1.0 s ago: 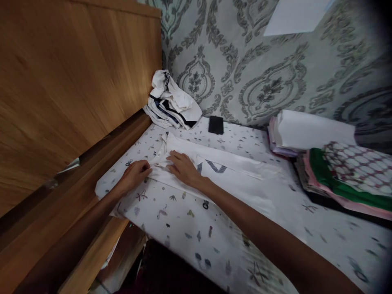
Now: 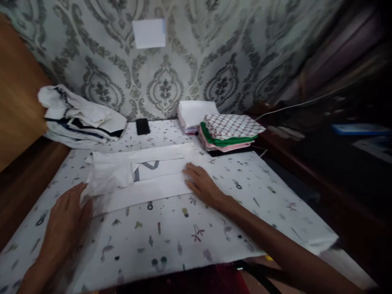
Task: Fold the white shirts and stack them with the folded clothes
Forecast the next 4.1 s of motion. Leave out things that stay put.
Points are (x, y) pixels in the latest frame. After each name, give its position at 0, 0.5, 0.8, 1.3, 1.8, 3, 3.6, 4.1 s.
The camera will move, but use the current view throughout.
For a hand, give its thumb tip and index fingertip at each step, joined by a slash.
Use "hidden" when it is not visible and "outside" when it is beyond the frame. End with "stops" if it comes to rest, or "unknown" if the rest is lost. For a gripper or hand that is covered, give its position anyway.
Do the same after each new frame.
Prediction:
white shirt with grey graphic print: (144, 175) (158, 171) (156, 171) (164, 175) (152, 169) (134, 177) (129, 177) (130, 176)
left hand: (91, 199)/(90, 179) (127, 183)/(127, 164) (186, 165)/(181, 151) (187, 145)/(188, 144) (161, 135)/(159, 136) (154, 168)/(149, 157) (155, 188)/(153, 173) (134, 197)/(139, 201)
right hand: (188, 181)/(182, 173) (225, 174)/(222, 176) (208, 181)/(214, 180) (210, 180)/(216, 183) (169, 183)/(168, 186) (158, 148)/(153, 145) stops

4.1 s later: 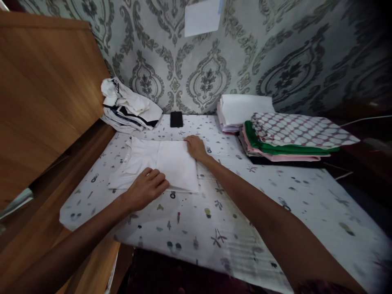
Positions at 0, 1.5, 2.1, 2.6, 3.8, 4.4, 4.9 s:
white shirt with grey graphic print: (158, 163) (168, 164) (163, 166) (158, 168) (128, 159) (132, 168) (137, 168)
left hand: (160, 183)/(163, 187) (166, 140)/(166, 140) (171, 145)/(170, 138) (172, 151)/(167, 144) unknown
right hand: (189, 142)/(184, 141) (158, 193)/(160, 196) (182, 170)/(177, 164) (178, 157)/(178, 152) (124, 179)/(121, 180) (130, 164)/(136, 152) (145, 147)/(145, 140)

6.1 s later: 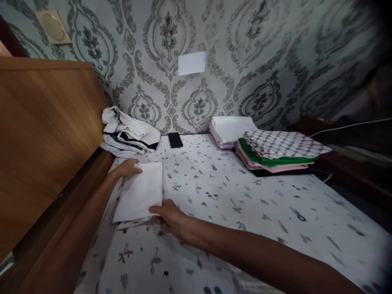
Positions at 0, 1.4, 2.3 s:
white shirt with grey graphic print: (141, 193) (203, 201) (209, 202)
left hand: (141, 171)/(138, 167) (168, 199)/(164, 197) (171, 216)/(164, 212)
right hand: (149, 209)/(152, 209) (230, 197)/(236, 200) (183, 205)/(181, 209)

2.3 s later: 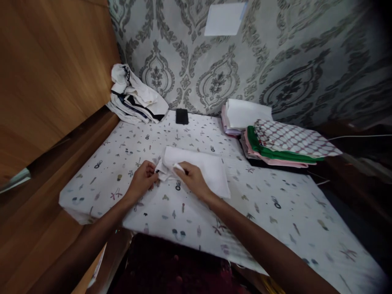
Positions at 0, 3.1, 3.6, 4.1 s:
white shirt with grey graphic print: (197, 170) (273, 98) (268, 104) hidden
left hand: (161, 174)/(155, 170) (245, 98)/(240, 89) (237, 112)/(233, 104) (164, 102)/(165, 96)
right hand: (173, 168)/(171, 171) (297, 100)/(294, 93) (243, 109)/(249, 101) unknown

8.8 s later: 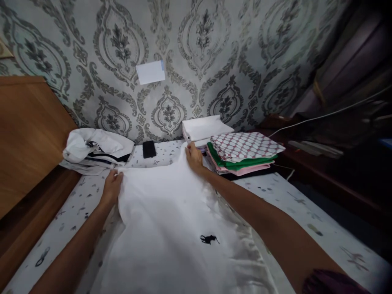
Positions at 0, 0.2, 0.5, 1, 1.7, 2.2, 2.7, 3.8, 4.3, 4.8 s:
white shirt with black pony logo: (171, 225) (168, 218) (169, 219) (170, 220) (174, 221) (175, 220) (168, 226) (171, 230) (175, 240) (168, 221)
left hand: (124, 172)/(122, 175) (122, 174)/(122, 175) (123, 176)/(122, 176) (118, 206)/(117, 199) (187, 188)/(184, 177) (151, 191)/(150, 178) (113, 212)/(107, 218) (111, 245)/(106, 223) (166, 221)/(167, 200) (127, 195)/(124, 184)
right hand: (186, 149)/(186, 148) (187, 149)/(185, 147) (188, 154)/(184, 149) (194, 186)/(193, 178) (200, 186)/(198, 178) (200, 186)/(198, 178) (166, 246)/(162, 232) (235, 239)/(222, 230) (174, 221)/(166, 207) (192, 169)/(190, 171)

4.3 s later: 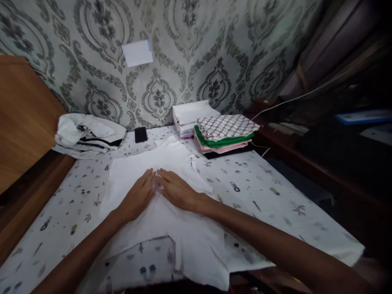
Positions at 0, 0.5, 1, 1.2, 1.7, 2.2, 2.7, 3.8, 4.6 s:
white shirt with black pony logo: (160, 203) (158, 193) (157, 197) (154, 191) (156, 200) (156, 200) (159, 201) stops
left hand: (153, 189)/(155, 173) (120, 173)/(118, 164) (121, 160)/(122, 160) (118, 159)/(118, 161) (114, 175)/(117, 175) (113, 178)/(116, 176) (112, 175)/(111, 169) (104, 173)/(112, 172) (123, 181)/(112, 171)
right hand: (161, 189)/(154, 179) (179, 148)/(178, 151) (168, 135)/(170, 134) (173, 132)/(173, 132) (193, 173)/(185, 165) (194, 175)/(186, 172) (182, 162)/(179, 154) stops

